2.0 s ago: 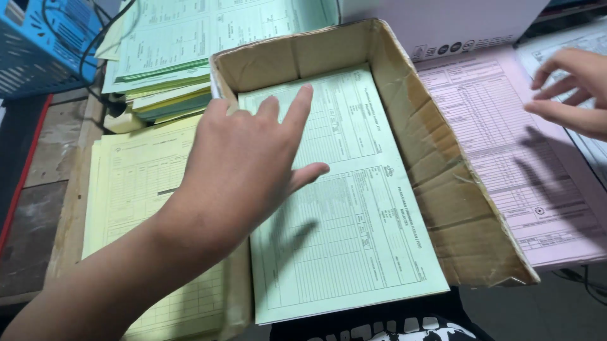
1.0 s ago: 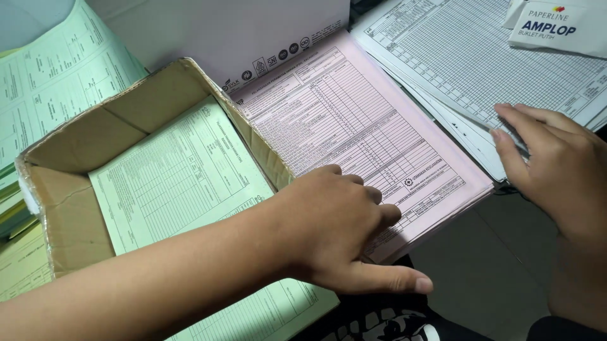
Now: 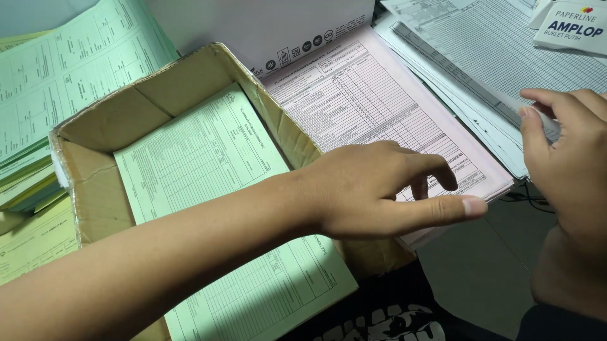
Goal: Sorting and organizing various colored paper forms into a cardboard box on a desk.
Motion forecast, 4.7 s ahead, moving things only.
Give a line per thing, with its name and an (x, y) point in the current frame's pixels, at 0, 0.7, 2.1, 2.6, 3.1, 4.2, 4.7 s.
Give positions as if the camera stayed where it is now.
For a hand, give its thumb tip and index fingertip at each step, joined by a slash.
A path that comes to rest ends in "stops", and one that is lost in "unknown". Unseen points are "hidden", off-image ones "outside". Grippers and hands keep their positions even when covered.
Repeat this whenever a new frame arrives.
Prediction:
white fine-grid form: (507, 52) (503, 65) (244, 203) (184, 220) (184, 227) (179, 223) (179, 223)
pink checklist form: (375, 123) (375, 123) (375, 123) (375, 123) (375, 123) (349, 129) (334, 135)
left hand: (477, 207)/(449, 202) (445, 127)/(428, 97) (169, 240)/(165, 183) outside/(219, 286) (217, 322)/(225, 287) (344, 266)/(340, 243) (332, 218)/(328, 219)
right hand: (531, 107)/(525, 95) (514, 116)/(499, 105) (328, 260)/(286, 241) (271, 289)/(238, 276) outside/(261, 298) (383, 208)/(361, 196) (390, 174)/(374, 182)

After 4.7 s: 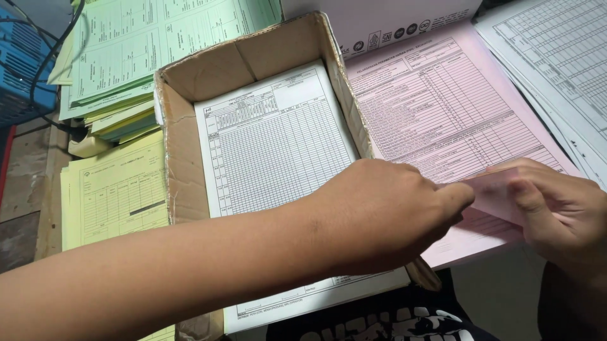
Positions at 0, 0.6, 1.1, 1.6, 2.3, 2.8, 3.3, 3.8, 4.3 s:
open cardboard box: (289, 170) (289, 170) (289, 170) (289, 170) (289, 170) (289, 170) (199, 199) (188, 206) (188, 206)
pink checklist form: (446, 128) (443, 119) (460, 142) (273, 181) (257, 200) (244, 203) stops
yellow form with dark bar: (121, 218) (121, 218) (121, 218) (121, 218) (121, 218) (121, 218) (65, 276) (71, 277) (21, 299)
left hand: (440, 214)/(432, 213) (454, 163)/(434, 191) (422, 155)/(444, 146) (217, 278)/(203, 232) outside/(208, 296) outside/(90, 288) (171, 332)/(130, 268) (135, 313)/(109, 274) outside
right hand: (509, 182)/(475, 186) (531, 195)/(526, 178) (526, 178)/(506, 172) unknown

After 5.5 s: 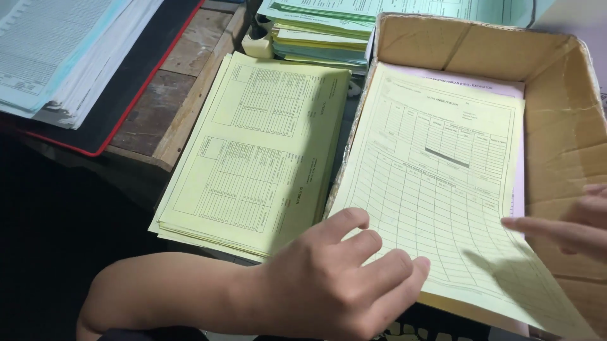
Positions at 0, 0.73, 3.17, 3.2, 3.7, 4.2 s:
yellow form with dark bar: (441, 194) (441, 188) (454, 192) stops
green four-panel form: (379, 6) (379, 6) hidden hidden (477, 0) (482, 172)
left hand: (413, 264)/(416, 265) (370, 263)/(356, 282) unknown
right hand: (553, 252)/(512, 231) outside/(458, 260) unknown

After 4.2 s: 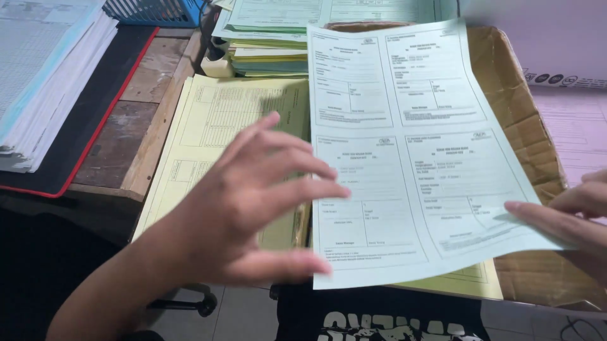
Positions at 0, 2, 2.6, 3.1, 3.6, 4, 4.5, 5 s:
open cardboard box: (432, 166) (442, 167) (444, 172) (435, 168) (433, 150) stops
green four-panel form: (403, 152) (415, 172) stops
left hand: (324, 274)/(342, 198) (336, 320)/(328, 253) (335, 291)/(364, 226) (335, 288)/(359, 221) (522, 275)/(553, 176) outside outside outside

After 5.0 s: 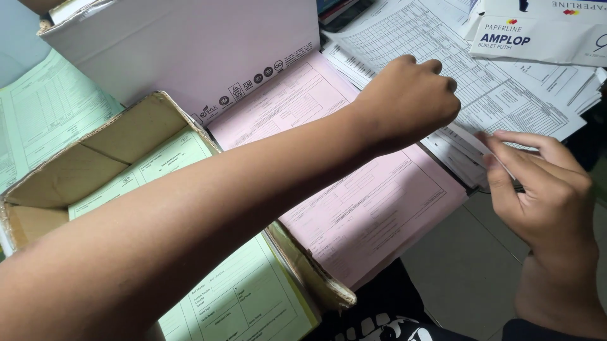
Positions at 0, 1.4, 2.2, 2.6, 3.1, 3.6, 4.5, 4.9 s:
open cardboard box: (166, 246) (166, 246) (166, 246) (166, 246) (166, 246) (109, 328) outside outside
white multi-table form: (455, 85) (344, 178) outside outside outside stops
pink sectioned form: (346, 185) (346, 185) (346, 185) (346, 185) (346, 185) (346, 185) (346, 185) (248, 238)
left hand: (428, 100)/(421, 118) (242, 165)/(230, 175) outside outside outside outside outside outside
right hand: (502, 150)/(485, 142) (428, 191)/(412, 151) outside outside outside outside outside (280, 326)/(285, 327)

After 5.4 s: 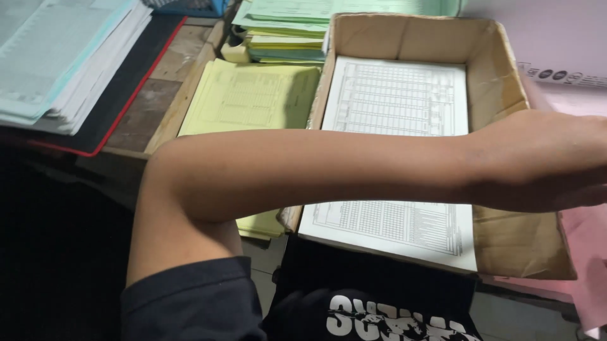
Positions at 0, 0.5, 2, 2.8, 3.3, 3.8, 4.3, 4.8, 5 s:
pink sectioned form: (574, 118) (449, 127) (371, 135) (371, 135) (371, 135) (371, 135) hidden hidden hidden
yellow two-table form: (247, 123) (247, 123) (257, 147) (284, 135) (446, 154) (480, 182) (430, 184) stops
left hand: outside (359, 220)/(374, 177) (281, 211)/(268, 151) (251, 225)/(243, 149) (373, 219)/(387, 220) (542, 269)/(513, 286) (544, 285)/(499, 226) (382, 0)/outside (371, 10)/outside

